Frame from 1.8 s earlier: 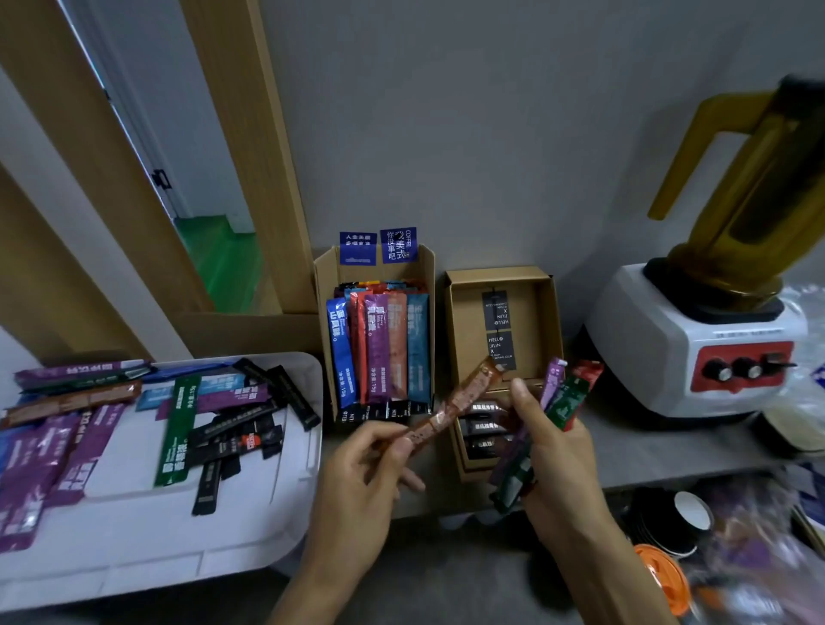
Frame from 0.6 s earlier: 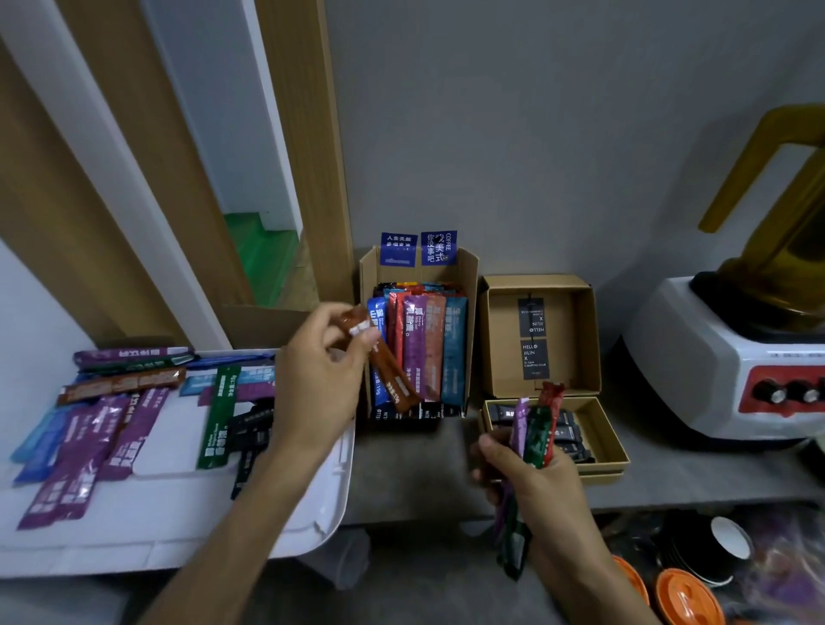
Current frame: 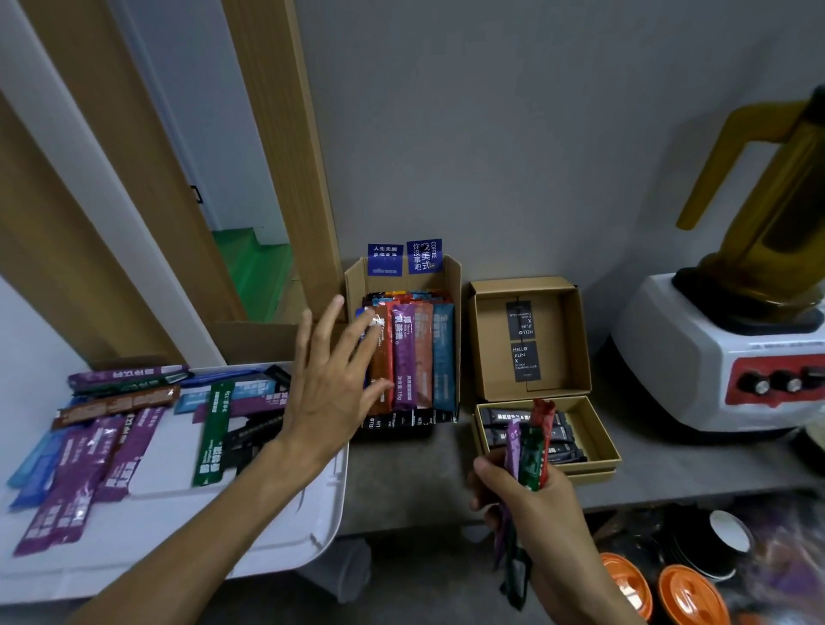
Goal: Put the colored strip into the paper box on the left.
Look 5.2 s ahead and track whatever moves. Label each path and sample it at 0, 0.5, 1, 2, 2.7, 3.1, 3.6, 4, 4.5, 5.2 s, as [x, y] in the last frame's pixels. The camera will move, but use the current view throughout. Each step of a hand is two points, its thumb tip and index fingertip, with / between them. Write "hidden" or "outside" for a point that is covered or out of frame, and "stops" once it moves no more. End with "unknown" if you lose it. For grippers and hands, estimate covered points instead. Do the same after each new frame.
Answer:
purple stick packet: [509, 470] [502, 467] [472, 459] [443, 428] [440, 436] [420, 367] [427, 353] [420, 348] [416, 341] [420, 356]
green stick packet: [523, 500] [510, 495] [495, 493] [520, 477] [487, 458] [509, 493] [523, 495] [515, 492] [512, 498] [513, 490]
red stick packet: [543, 436] [548, 427] [508, 419] [545, 433] [500, 402] [511, 442] [533, 439] [531, 436] [530, 443] [543, 457]
left hand: [389, 387]/[369, 323] [367, 413]/[369, 339] [479, 412]/[474, 409] [385, 428]/[420, 435] [438, 382]/[438, 369] [411, 323]/[411, 316] [416, 398]/[425, 326] [417, 399]/[416, 336] [433, 362]/[426, 343] [405, 402]/[419, 348]
right hand: [478, 468]/[474, 470] [491, 451]/[477, 444] [470, 449]/[452, 441] [493, 422]/[477, 434] [440, 430]/[440, 420] [466, 456]/[458, 459] [487, 450]/[479, 457] [485, 443]/[480, 466] [480, 451]/[476, 472] [500, 460]/[496, 454]

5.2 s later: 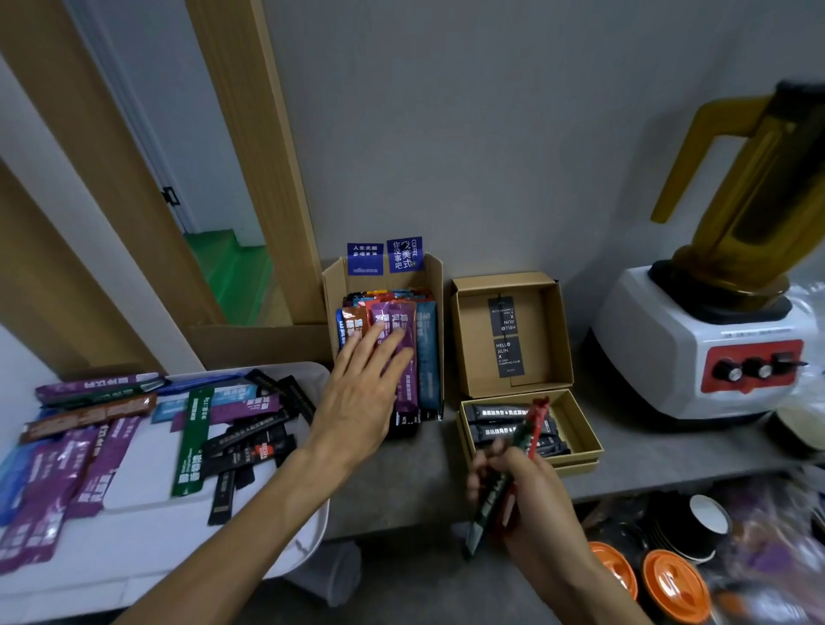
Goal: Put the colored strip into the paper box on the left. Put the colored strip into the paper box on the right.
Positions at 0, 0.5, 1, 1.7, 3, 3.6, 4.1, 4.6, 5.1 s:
green stick packet: [498, 486] [484, 443] [423, 440] [380, 365] [369, 359] stops
red stick packet: [526, 451] [523, 442] [514, 442] [500, 454] [93, 397] [76, 405] hidden hidden hidden
bunch of colored stick packets: [67, 451] [67, 451] [67, 451] [67, 451] [67, 451] [71, 439] [110, 354] [84, 428] [81, 436]
left hand: [389, 401]/[402, 347] [444, 475]/[449, 470] [381, 432]/[370, 412] [378, 333]/[383, 303] [68, 527]/[48, 493] [86, 470]/outside [87, 476]/[49, 458] [43, 499]/[22, 477] [38, 519]/[15, 482]
right hand: [484, 456]/[480, 450] [511, 406]/[477, 392] [458, 467]/[452, 445] [466, 458]/[458, 476] [102, 431]/[106, 418] [99, 406]/[100, 392] [93, 368]/[96, 368] [22, 428]/[85, 422] [46, 441]/[98, 404]

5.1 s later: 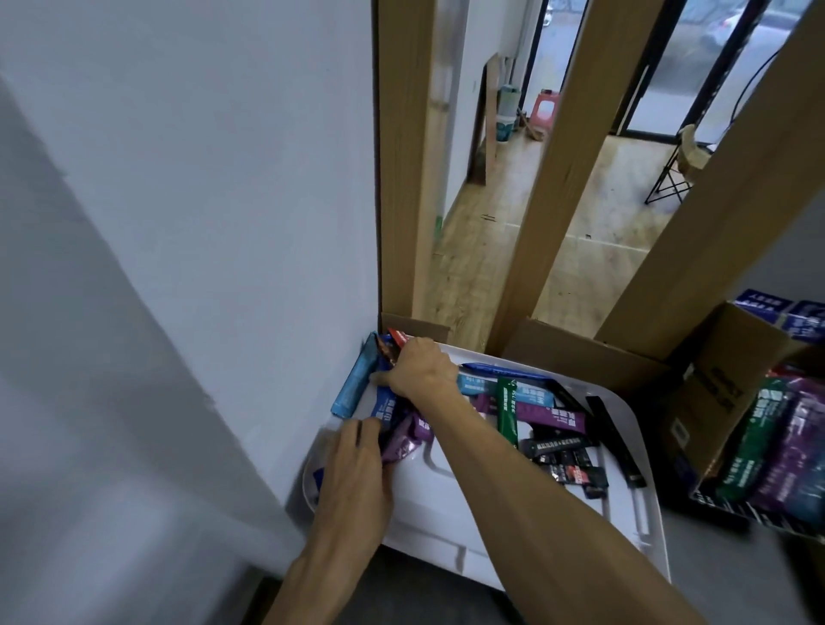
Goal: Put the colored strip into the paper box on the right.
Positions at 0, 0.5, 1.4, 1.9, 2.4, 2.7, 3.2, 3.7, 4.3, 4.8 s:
bunch of colored stick packets: [397, 380] [431, 354] [440, 407] [511, 420] outside outside outside outside outside outside
purple stick packet: hidden hidden [394, 404] [467, 405] [817, 571] outside outside outside outside outside
left hand: [394, 454]/[379, 411] [391, 457]/[378, 429] [413, 400]/[418, 384] [480, 406]/[495, 391] [812, 487]/outside outside outside outside outside outside
right hand: [379, 376]/[411, 356] [412, 347]/[421, 339] [424, 415]/[438, 372] [482, 422]/[493, 382] outside outside outside outside outside outside

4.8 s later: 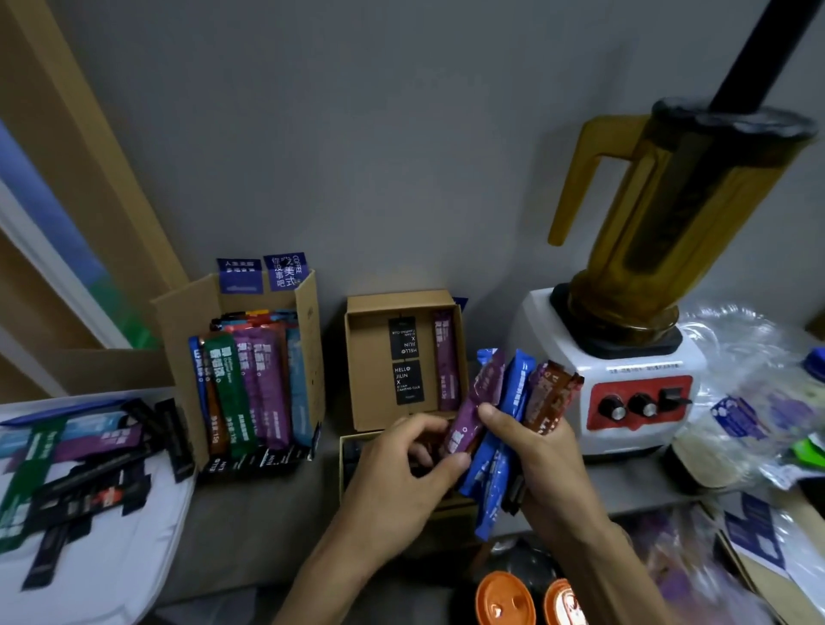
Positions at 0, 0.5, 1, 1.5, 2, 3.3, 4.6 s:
bunch of colored stick packets: [518, 428] [555, 402] [533, 409] [543, 443] [539, 438] [530, 426] [540, 433]
purple stick packet: [473, 406] [436, 394] [430, 405] [429, 361] stops
blue stick packet: hidden [526, 389] [491, 405] [515, 433] [507, 426] [424, 421] [414, 365]
blue stick packet: hidden [548, 400] [519, 405] [531, 438] [525, 435] [511, 420] [519, 429]
brown stick packet: hidden hidden hidden hidden hidden [490, 433] [495, 457]
blue stick packet: hidden [549, 458] [530, 459] [536, 498] [533, 496] [520, 461] [525, 486]
left hand: [470, 453]/[463, 430] [417, 431]/[410, 420] [397, 413]/[404, 406] [428, 335]/[416, 318] [441, 364]/[434, 320] [389, 391]/[390, 434] [405, 360]/[401, 354]
right hand: [483, 413]/[481, 393] [527, 391]/[509, 371] [500, 400]/[498, 394] [513, 428]/[512, 420] [504, 423]/[507, 413] [486, 404]/[481, 402] [503, 419]/[513, 402]

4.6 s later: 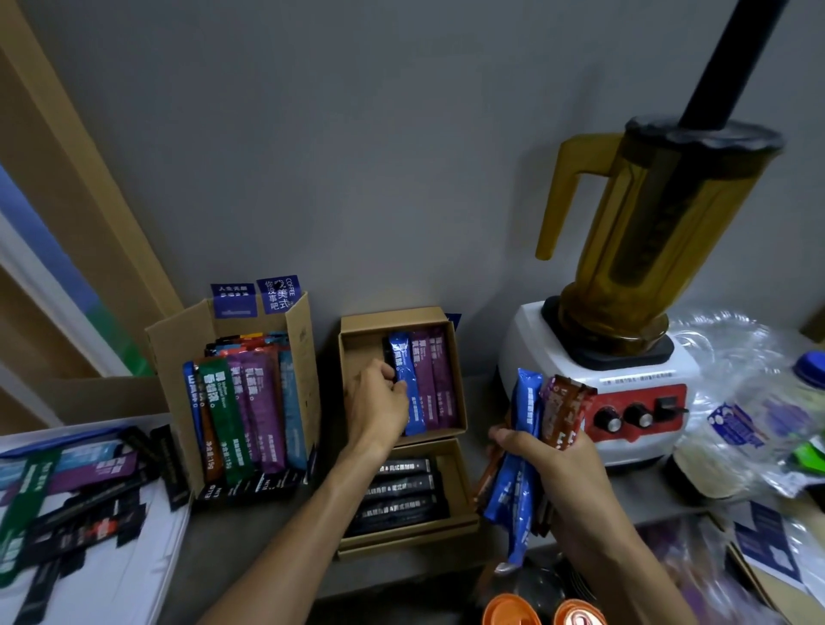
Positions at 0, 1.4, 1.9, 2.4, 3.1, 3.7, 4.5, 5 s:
bunch of colored stick packets: [535, 447] [503, 464] [514, 462] [525, 470] [525, 471] [518, 468] [523, 447] [506, 464]
blue stick packet: [514, 445] [419, 398] [427, 429] [386, 376] [387, 360] [383, 383] stops
brown stick packet: [491, 474] [462, 466] [483, 461] [494, 469] [493, 466] [446, 415] [430, 437] [377, 375]
blue stick packet: [522, 503] [488, 510] [508, 505] [518, 508] [519, 509] [501, 508] [502, 469] [486, 487]
left hand: [401, 377]/[396, 372] [411, 391]/[414, 386] [410, 424]/[417, 421] [388, 383]/[375, 356] [417, 397]/[401, 336] [430, 366]/[444, 375] [394, 436]/[393, 422] [377, 385]/[372, 359]
right hand: [497, 434]/[508, 416] [454, 458]/[461, 430] [474, 458]/[478, 434] [486, 455]/[490, 439] [488, 454]/[493, 437] [469, 458]/[467, 440] [475, 427]/[478, 418] [458, 434]/[459, 427]

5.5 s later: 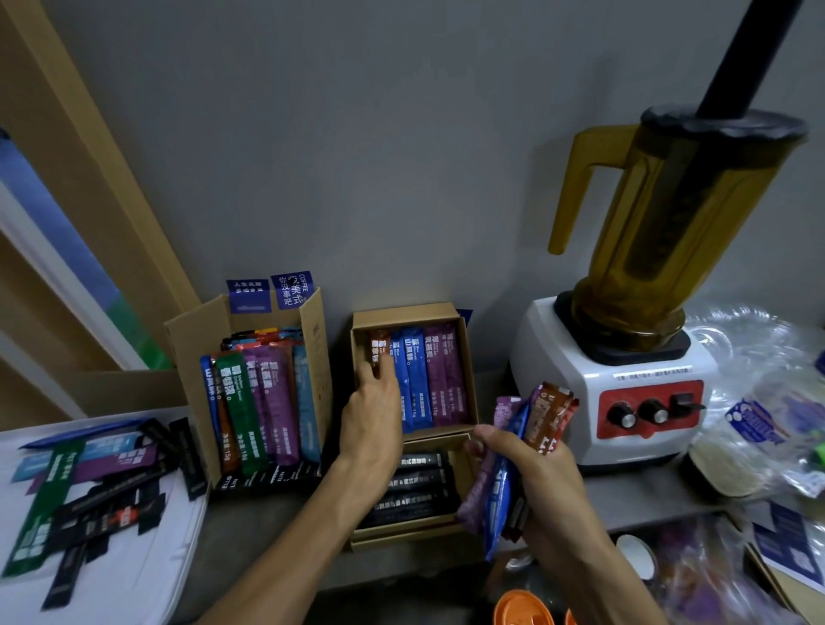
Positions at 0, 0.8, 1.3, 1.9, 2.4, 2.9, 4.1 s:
bunch of colored stick packets: [521, 460] [549, 444] [534, 449] [539, 466] [549, 467] [550, 465] [573, 442]
purple stick packet: [487, 466] [469, 417] [433, 419] [451, 379] [454, 384] [450, 376] [448, 375]
blue stick packet: [504, 479] [526, 454] [506, 463] [514, 479] [522, 479] [522, 479] [473, 436]
left hand: [385, 398]/[385, 356] [429, 440]/[439, 410] [401, 406]/[390, 373] [447, 348]/[435, 332] [467, 402]/[458, 349] [467, 414]/[450, 344] [418, 447]/[435, 423]
right hand: [481, 433]/[483, 421] [516, 410]/[505, 397] [488, 429]/[496, 416] [498, 444]/[506, 436] [508, 444]/[513, 439] [513, 441]/[515, 437] [549, 396]/[531, 409]

